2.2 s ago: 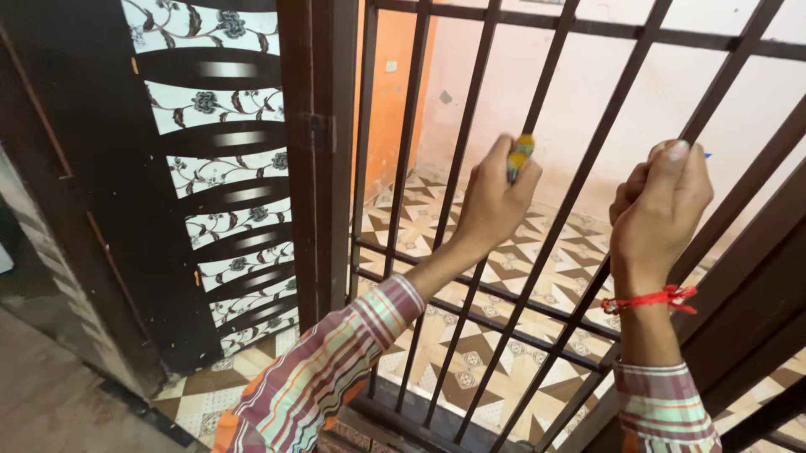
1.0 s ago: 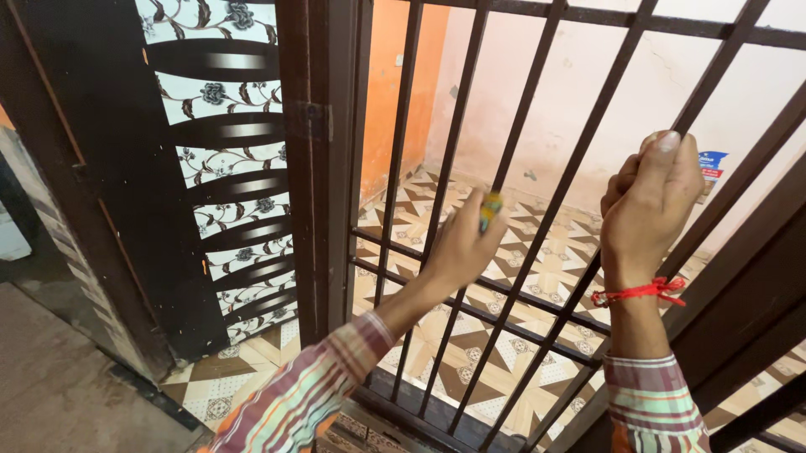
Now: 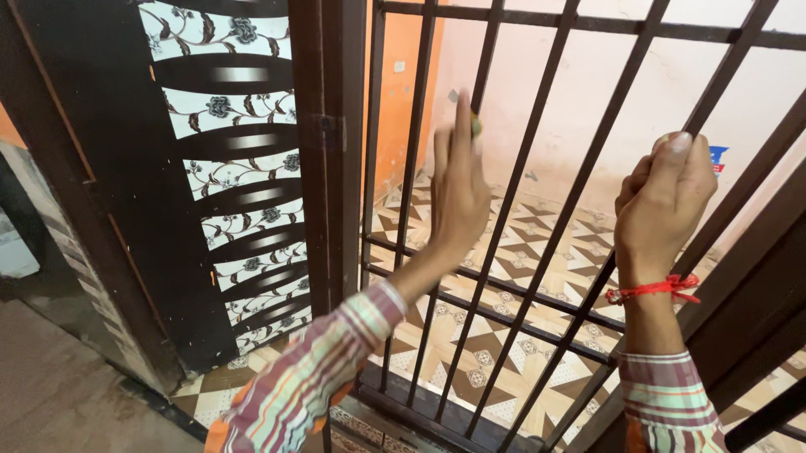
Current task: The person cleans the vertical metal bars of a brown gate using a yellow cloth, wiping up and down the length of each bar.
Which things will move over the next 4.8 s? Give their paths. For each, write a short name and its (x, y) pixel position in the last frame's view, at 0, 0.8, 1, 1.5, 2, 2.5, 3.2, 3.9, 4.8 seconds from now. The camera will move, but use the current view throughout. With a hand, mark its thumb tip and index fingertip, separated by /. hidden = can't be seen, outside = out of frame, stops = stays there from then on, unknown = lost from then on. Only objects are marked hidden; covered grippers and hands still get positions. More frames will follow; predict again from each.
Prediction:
yellow patterned cloth: (475, 126) (480, 84) (480, 83) (480, 81) (492, 77) (496, 42) (495, 72) (489, 109) (478, 196)
left hand: (478, 150)/(464, 99) (494, 88)/(488, 70) (497, 70)/(478, 42) (497, 78)/(492, 92) (495, 95)/(476, 45) (512, 44)/(508, 67) (511, 87)/(503, 100) (505, 119)/(506, 134) (492, 201)/(487, 212)
right hand: (686, 133)/(656, 171) (691, 139)/(659, 175) (690, 139)/(658, 175) (684, 139)/(653, 176) (687, 139)/(654, 176) (687, 140)/(657, 177) (665, 150)/(696, 120) (631, 119)/(610, 124) (641, 121)/(621, 125)

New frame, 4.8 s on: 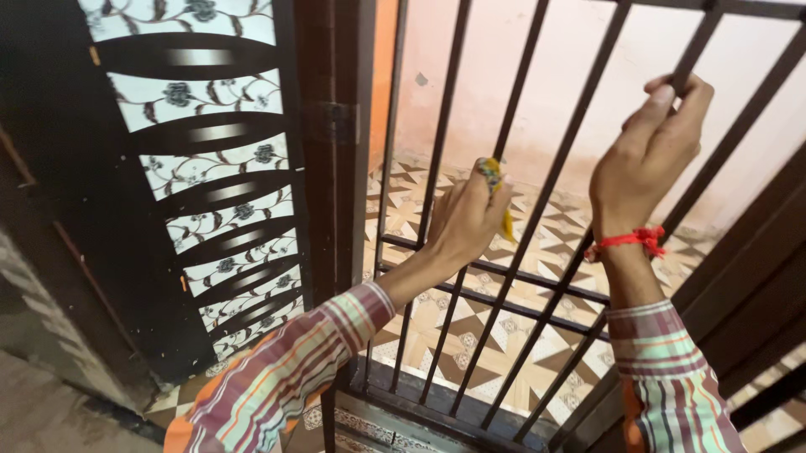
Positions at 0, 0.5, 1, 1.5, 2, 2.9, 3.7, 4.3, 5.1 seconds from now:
yellow patterned cloth: (491, 177) (498, 150) (504, 130) (517, 121) (524, 100) (524, 107) (541, 30) (543, 44) (527, 95)
left hand: (506, 182)/(500, 194) (515, 153)/(508, 169) (521, 131)/(512, 146) (538, 122)/(532, 131) (538, 104)/(531, 108) (541, 119)/(537, 133) (565, 33)/(552, 36) (566, 52)/(558, 66) (551, 93)/(537, 104)
right hand: (672, 91)/(647, 97) (671, 93)/(647, 96) (670, 99)/(644, 100) (678, 96)/(653, 99) (684, 94)/(656, 102) (675, 97)/(651, 101) (647, 96)/(648, 108) (610, 96)/(653, 102) (617, 99)/(655, 101)

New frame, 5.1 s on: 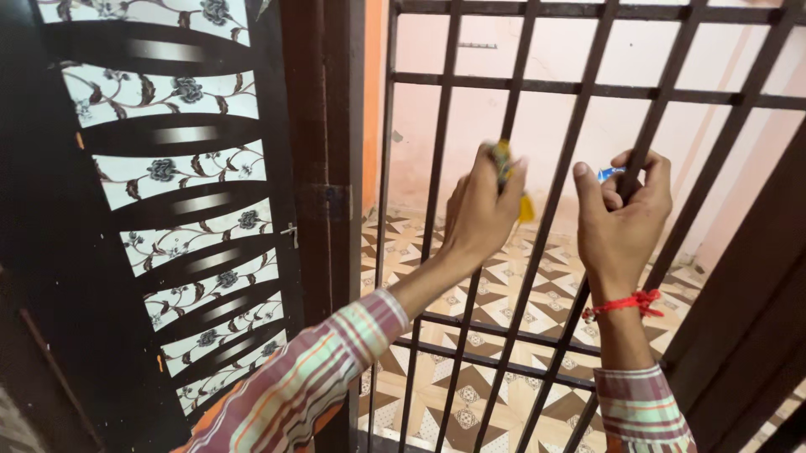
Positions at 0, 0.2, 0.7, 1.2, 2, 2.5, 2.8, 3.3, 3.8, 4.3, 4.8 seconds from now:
yellow patterned cloth: (502, 165) (502, 156) (486, 228) (477, 291) (468, 313) (420, 308) (428, 272) (429, 251) (436, 219) (437, 200) (447, 132)
left hand: (523, 162)/(512, 171) (523, 162)/(514, 163) (503, 236)/(494, 244) (485, 300)/(469, 280) (442, 312)/(453, 297) (434, 327)/(425, 290) (436, 273)/(416, 235) (442, 250)/(435, 231) (450, 216)/(450, 219) (449, 198)/(451, 206) (467, 125)/(467, 150)
right hand: (582, 165)/(614, 166) (592, 166)/(612, 168) (592, 169)/(607, 168) (589, 166)/(611, 165) (600, 164)/(615, 163) (599, 156)/(612, 159) (599, 163)/(613, 164) stops

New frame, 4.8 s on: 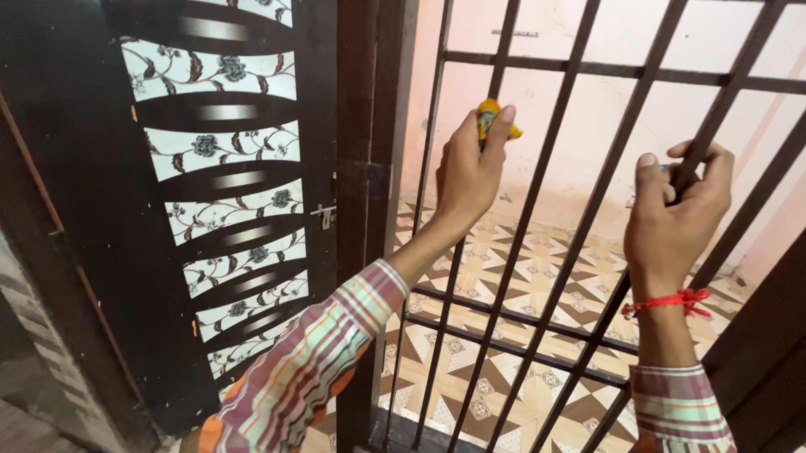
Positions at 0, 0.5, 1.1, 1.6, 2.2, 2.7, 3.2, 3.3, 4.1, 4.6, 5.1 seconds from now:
yellow patterned cloth: (490, 118) (500, 87) (494, 100) (499, 101) (502, 97) (494, 122) (494, 139) (495, 127) (500, 104) (500, 99) (503, 88)
left hand: (512, 111)/(508, 138) (512, 67)/(520, 108) (517, 86)/(513, 111) (522, 92)/(515, 115) (528, 88)/(519, 118) (519, 114)/(509, 136) (518, 124)/(510, 142) (518, 110)/(514, 122) (514, 106)/(515, 112) (511, 108)/(513, 100) (513, 102)/(515, 108)

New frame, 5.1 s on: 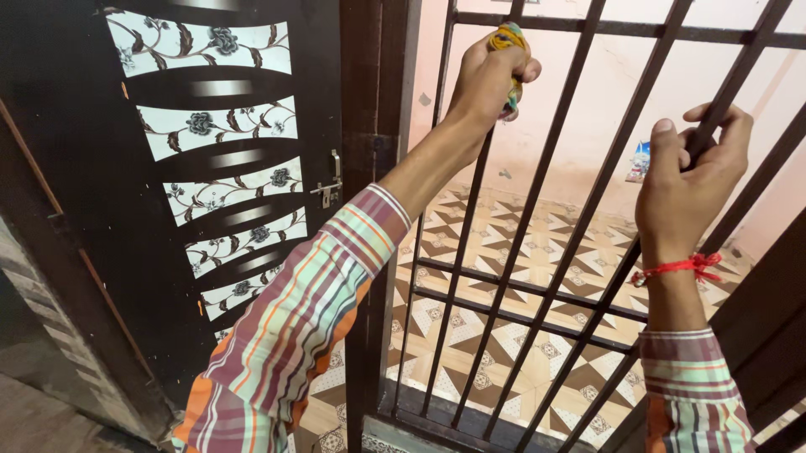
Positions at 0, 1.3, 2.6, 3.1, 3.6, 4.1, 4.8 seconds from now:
yellow patterned cloth: (509, 48) (497, 79) (500, 93) (490, 143) (476, 197) (460, 245) (449, 259)
left hand: (520, 63)/(521, 70) (525, 76)/(513, 98) (525, 85)/(515, 110) (516, 146)/(506, 158) (507, 197)/(499, 208) (482, 241)/(461, 233) (458, 271)/(472, 242)

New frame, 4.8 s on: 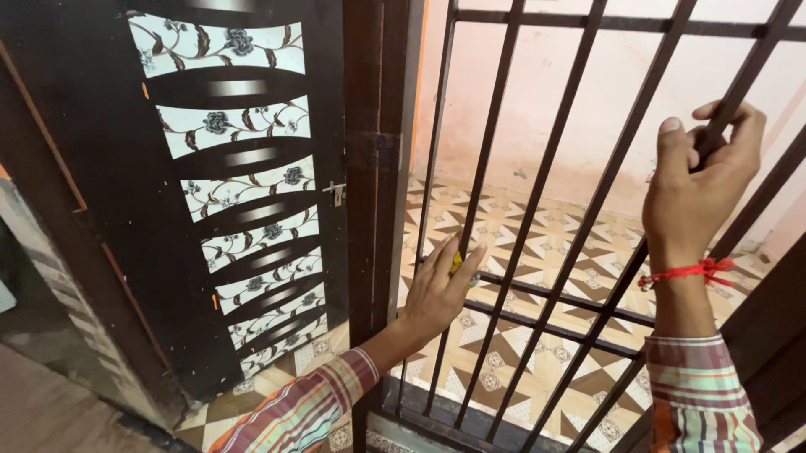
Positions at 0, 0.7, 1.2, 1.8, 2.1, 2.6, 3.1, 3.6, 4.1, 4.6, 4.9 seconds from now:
yellow patterned cloth: (457, 260) (440, 170) (445, 105) (456, 53) (464, 37) (464, 51) (462, 73) (475, 47) (476, 69) (473, 51) (466, 74)
left hand: (466, 272)/(480, 244) (449, 168)/(428, 124) (462, 107)/(454, 94) (473, 50)/(469, 45) (482, 34)/(475, 24) (480, 63)/(470, 57) (477, 75)/(468, 73) (492, 52)/(485, 36) (472, 56)/(487, 59) (486, 48)/(480, 24) (482, 74)/(473, 62)
right hand: (675, 123)/(697, 120) (686, 126)/(708, 120) (688, 126)/(710, 119) (694, 125)/(713, 123) (698, 131)/(719, 127) (701, 123)/(726, 121) (700, 123)/(728, 120) (708, 128)/(735, 127) (717, 130)/(740, 129) (703, 125)/(729, 122) (698, 128)/(725, 126)

